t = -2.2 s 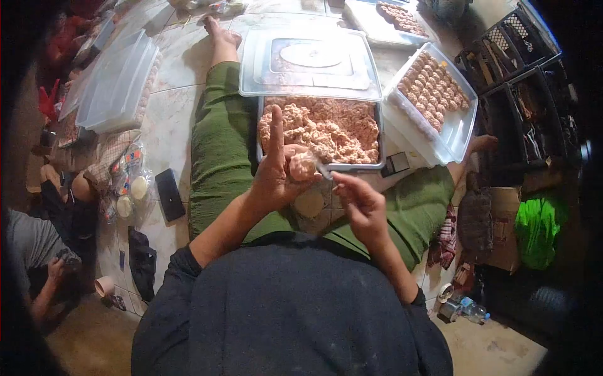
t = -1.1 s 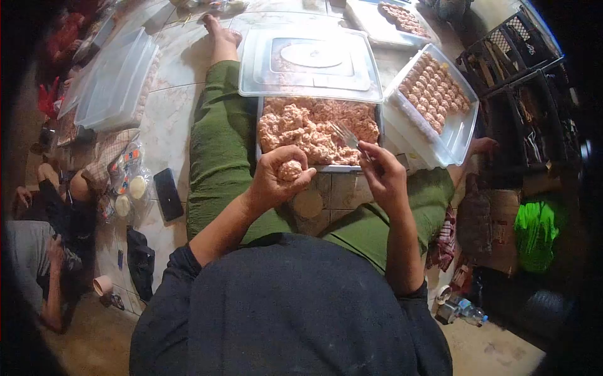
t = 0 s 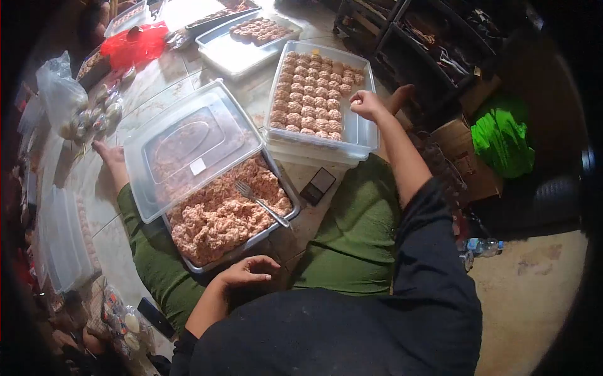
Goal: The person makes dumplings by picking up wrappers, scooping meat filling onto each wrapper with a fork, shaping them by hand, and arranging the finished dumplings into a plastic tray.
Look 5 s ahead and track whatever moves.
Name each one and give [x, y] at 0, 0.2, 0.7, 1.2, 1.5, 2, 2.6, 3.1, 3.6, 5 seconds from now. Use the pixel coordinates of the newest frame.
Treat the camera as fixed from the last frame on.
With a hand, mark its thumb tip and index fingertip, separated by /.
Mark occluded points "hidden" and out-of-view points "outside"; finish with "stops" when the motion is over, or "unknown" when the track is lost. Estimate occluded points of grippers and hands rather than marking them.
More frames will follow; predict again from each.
metal fork: [264, 206] [264, 206] [264, 206] [264, 206] [261, 202] [256, 232] [236, 207] [225, 255] [224, 263] [214, 262]
round dumpling wrapper: hidden hidden hidden hidden hidden [227, 284] [192, 256] [207, 260] [199, 261] [202, 275]
left hand: [270, 280]/[278, 267] [273, 281]/[280, 260] [271, 280]/[277, 255] [261, 259]/[261, 252] [259, 262]/[257, 256] [224, 291]/[220, 273] [177, 254]/[183, 237] [183, 253]/[201, 237] [178, 259]/[193, 242] [190, 276]/[195, 249]
right hand: [350, 107]/[352, 98] [344, 103]/[353, 90] [342, 105]/[358, 87] [259, 196]/[262, 191] [259, 192]/[261, 187] [251, 235]/[259, 231] [231, 210]/[234, 206] [226, 263]/[222, 257] [231, 268]/[224, 264] [224, 265]/[216, 260]

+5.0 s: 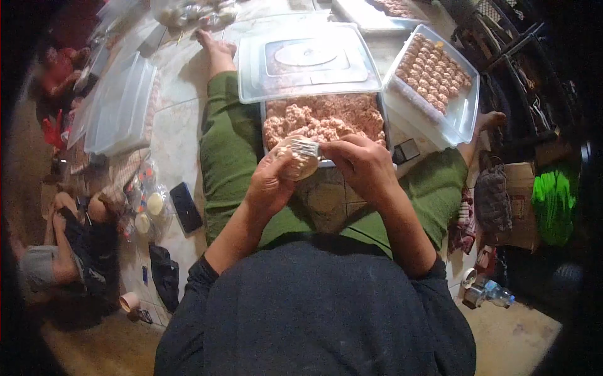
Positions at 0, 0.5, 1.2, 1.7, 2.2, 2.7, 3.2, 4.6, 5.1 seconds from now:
metal fork: [320, 149] [325, 157] [324, 163] [324, 154] [334, 151] [322, 151] [340, 147] [331, 159] [321, 177]
round dumpling wrapper: [298, 158] [309, 164] [297, 154] [293, 156] [317, 186] [307, 186] [300, 165] [302, 152] [292, 178]
left hand: [290, 151]/[301, 134] [305, 161]/[315, 137] [256, 137]/[301, 131] [238, 137]/[299, 131] [270, 146]/[326, 152] [269, 146]/[306, 152] [320, 180]/[317, 128] [341, 178]/[259, 119] [333, 188]/[279, 112]
right hand: [333, 154]/[327, 146] [340, 159]/[334, 152] [334, 167]/[332, 161] [336, 159]/[334, 152] [335, 162]/[332, 164] [320, 172]/[317, 175] [330, 148]/[316, 154] [320, 169]/[312, 157] [312, 184]/[306, 180]

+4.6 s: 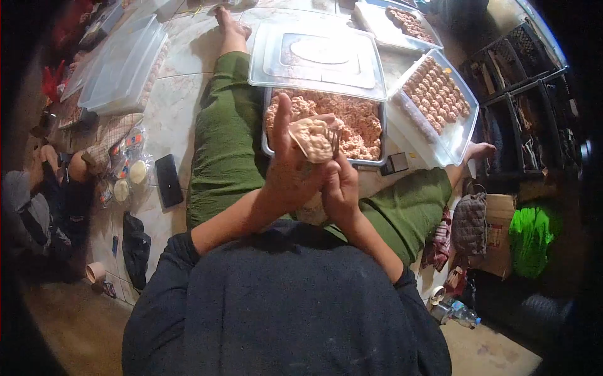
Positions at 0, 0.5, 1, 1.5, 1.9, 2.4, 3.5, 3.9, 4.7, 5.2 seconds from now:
metal fork: [335, 152] [322, 167] [319, 162] [316, 156] [319, 159] [320, 157] [325, 161] [320, 161] [342, 148] [321, 160]
round dumpling wrapper: [314, 138] [299, 161] [286, 145] [292, 151] [295, 157] [298, 154] [295, 156] [298, 152] [294, 140] [292, 155]
left hand: [344, 170]/[281, 96] [336, 178]/[300, 95] [329, 168]/[262, 89] [325, 166]/[320, 121] [316, 161]/[310, 147] [317, 163]/[311, 143] [319, 166]/[315, 135] [318, 159]/[300, 103] [311, 157]/[282, 94] [314, 165]/[314, 144]
right hand: [323, 160]/[317, 147] [312, 173]/[306, 168] [300, 176]/[299, 168] [320, 161]/[317, 149] [329, 168]/[329, 154] [328, 166]/[328, 151] [336, 163]/[333, 150] [326, 168]/[323, 155] [349, 152]/[348, 141] [330, 164]/[327, 151]

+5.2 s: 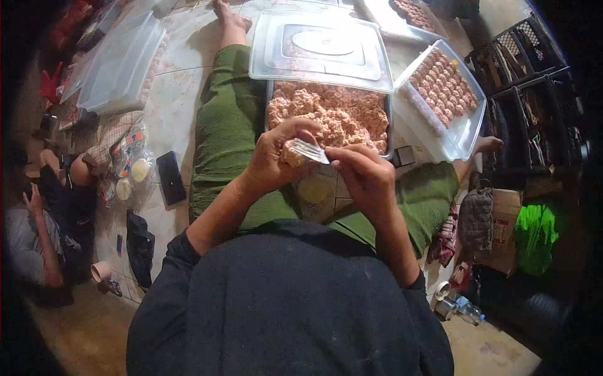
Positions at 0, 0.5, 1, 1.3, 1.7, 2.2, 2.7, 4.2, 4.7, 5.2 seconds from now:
metal fork: [326, 157] [334, 152] [335, 156] [321, 159] [326, 159] [347, 134] [320, 156] [351, 124] stops
round dumpling wrapper: [295, 152] [302, 151] [311, 144] [297, 149] [297, 151] [305, 147] [301, 143] [325, 147] [457, 131] [477, 104]
left hand: [318, 162]/[319, 141] [319, 156]/[308, 147] [326, 160]/[303, 96] [319, 166]/[317, 148] [321, 161]/[316, 140] [328, 157]/[297, 91] [318, 154]/[317, 136] [336, 169]/[316, 104] [334, 202]/[343, 194] [324, 196]/[328, 186]
right hand: [335, 161]/[333, 148] [348, 162]/[344, 148] [344, 163]/[341, 152] [329, 168]/[330, 153] [338, 162]/[335, 151] [353, 139]/[351, 126] [334, 159]/[330, 148] [324, 165]/[331, 114] [452, 133]/[458, 115] [473, 107]/[475, 103]

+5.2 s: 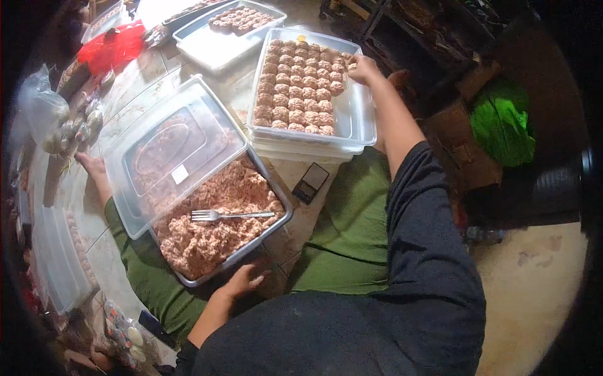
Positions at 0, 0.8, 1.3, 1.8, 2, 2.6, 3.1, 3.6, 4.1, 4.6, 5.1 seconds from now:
metal fork: [232, 215] [232, 215] [232, 215] [232, 215] [232, 215] [232, 215] [232, 215] [232, 215] [225, 212] [356, 88] [350, 83]
round dumpling wrapper: hidden hidden hidden hidden hidden hidden hidden [253, 280] [234, 296] [251, 289] [176, 237]
left hand: [264, 279]/[264, 265] [269, 276]/[267, 266] [243, 266]/[254, 262] [254, 267]/[260, 260] [254, 274]/[260, 263] [255, 275]/[255, 264] [255, 272]/[256, 266] [254, 284]/[253, 282] [217, 302]/[218, 272] [243, 287]/[240, 276] [177, 249]/[166, 222]
right hand: [348, 70]/[349, 63] [348, 69]/[351, 56] [347, 100]/[347, 97] [349, 77]/[356, 77] [350, 79]/[357, 78] [347, 99]/[346, 95] [379, 179]/[387, 165] [372, 179]/[378, 166] [233, 222]/[234, 214] [353, 101]/[352, 88] [350, 87]/[354, 88]

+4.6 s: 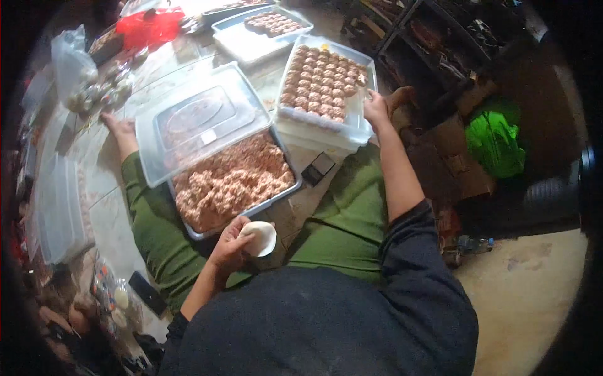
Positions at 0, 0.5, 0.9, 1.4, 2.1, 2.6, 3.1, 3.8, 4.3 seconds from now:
metal fork: [366, 91] [361, 89] [365, 89] [366, 89] [362, 85] [269, 157] [254, 170] [237, 152] [226, 202]
round dumpling wrapper: [258, 239] [198, 182] [192, 187] [193, 187] [190, 190] [173, 213] [179, 213] [201, 206] [207, 215]
left hand: [253, 234]/[250, 226] [198, 193]/[192, 169] [192, 197]/[185, 172] [192, 196]/[184, 170] [179, 190]/[183, 171] [154, 214]/[164, 197] [165, 212]/[169, 195] [182, 203]/[192, 187] [181, 207]/[200, 189]
right hand: [362, 101]/[362, 91] [361, 91]/[364, 93] [366, 90]/[372, 93] [377, 94]/[386, 92] [368, 88]/[374, 83] [264, 159]/[263, 157] [245, 172]/[253, 172] [236, 156]/[241, 159] [224, 205]/[230, 200]

